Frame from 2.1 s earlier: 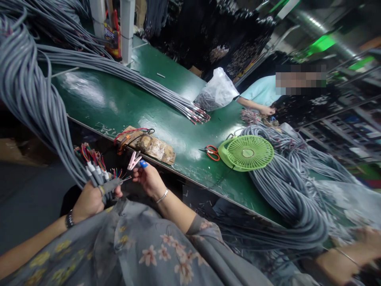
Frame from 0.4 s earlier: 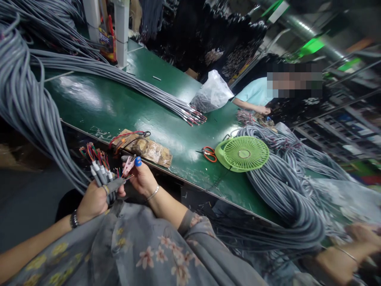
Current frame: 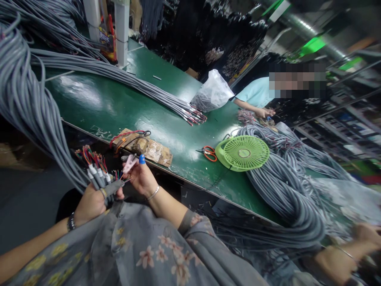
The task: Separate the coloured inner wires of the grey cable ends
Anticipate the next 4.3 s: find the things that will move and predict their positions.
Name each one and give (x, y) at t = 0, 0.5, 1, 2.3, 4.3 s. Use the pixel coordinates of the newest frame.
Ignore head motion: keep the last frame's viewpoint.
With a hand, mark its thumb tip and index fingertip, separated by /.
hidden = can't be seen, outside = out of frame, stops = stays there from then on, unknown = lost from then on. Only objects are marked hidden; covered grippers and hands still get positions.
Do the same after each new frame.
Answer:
right hand: (136, 149)/(126, 161) (135, 150)/(124, 161) (135, 153)/(125, 169) (115, 182)/(122, 181) (131, 151)/(124, 163)

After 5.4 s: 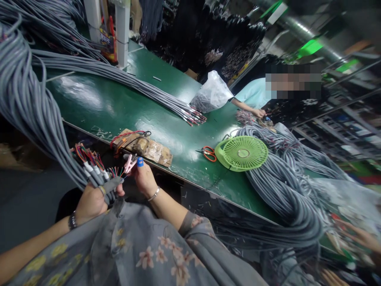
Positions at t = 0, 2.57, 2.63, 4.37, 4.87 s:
right hand: (136, 152)/(127, 164) (131, 159)/(133, 168) (134, 156)/(134, 168) (133, 149)/(128, 158) (140, 153)/(129, 166)

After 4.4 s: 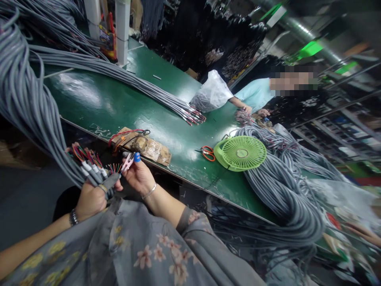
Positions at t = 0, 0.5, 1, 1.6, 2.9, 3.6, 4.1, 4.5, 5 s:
bundle of grey cables with coloured wire ends: (39, 114) (38, 113) (38, 112) (37, 112) (31, 111) stops
right hand: (131, 147)/(127, 157) (139, 152)/(128, 164) (130, 159)/(125, 170) (116, 181)/(118, 171) (121, 175)/(127, 169) (109, 185)/(116, 184) (105, 189)/(114, 187) (106, 195)/(116, 186) (112, 193)/(110, 185)

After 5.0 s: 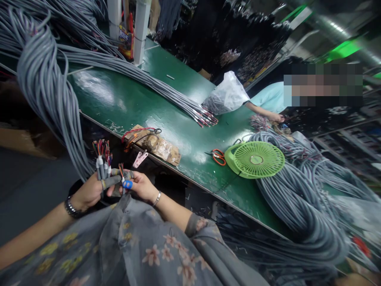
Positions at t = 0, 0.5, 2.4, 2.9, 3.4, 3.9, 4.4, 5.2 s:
left hand: (127, 179)/(114, 193) (127, 180)/(126, 182) unknown
right hand: (122, 186)/(119, 179) (120, 188)/(119, 187) (121, 175)/(129, 175) (122, 177)/(126, 174) (123, 178)/(127, 177) (125, 174)/(126, 172) (143, 155)/(143, 164) (144, 145)/(135, 156)

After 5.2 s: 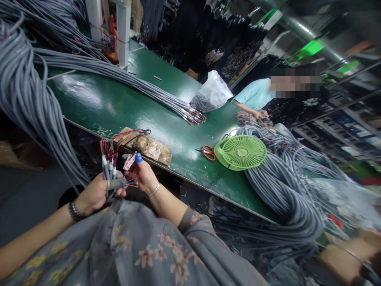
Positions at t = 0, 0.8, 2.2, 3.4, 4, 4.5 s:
left hand: (130, 183)/(120, 186) (131, 182)/(121, 187) (129, 181)/(120, 186) (128, 187)/(119, 198) stops
right hand: (135, 148)/(126, 159) (132, 147)/(126, 158) (134, 148)/(127, 159) (122, 183)/(125, 181) (119, 187)/(126, 184) (121, 181)/(126, 181)

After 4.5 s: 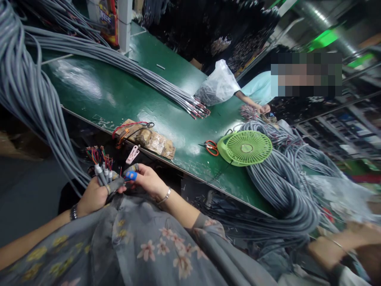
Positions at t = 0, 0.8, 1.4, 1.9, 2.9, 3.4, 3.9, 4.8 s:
left hand: (131, 181)/(121, 190) (128, 180)/(120, 187) (130, 182)/(119, 191) (129, 182)/(119, 191) (124, 181)/(115, 185) (131, 173)/(122, 176) (131, 175)/(122, 180) (129, 173)/(121, 176)
right hand: (123, 175)/(128, 174) (116, 177)/(125, 175) (119, 173)/(126, 173) (117, 176)/(124, 177) (136, 151)/(133, 163) (136, 145)/(128, 157) (141, 140)/(128, 154) (134, 139)/(127, 152)

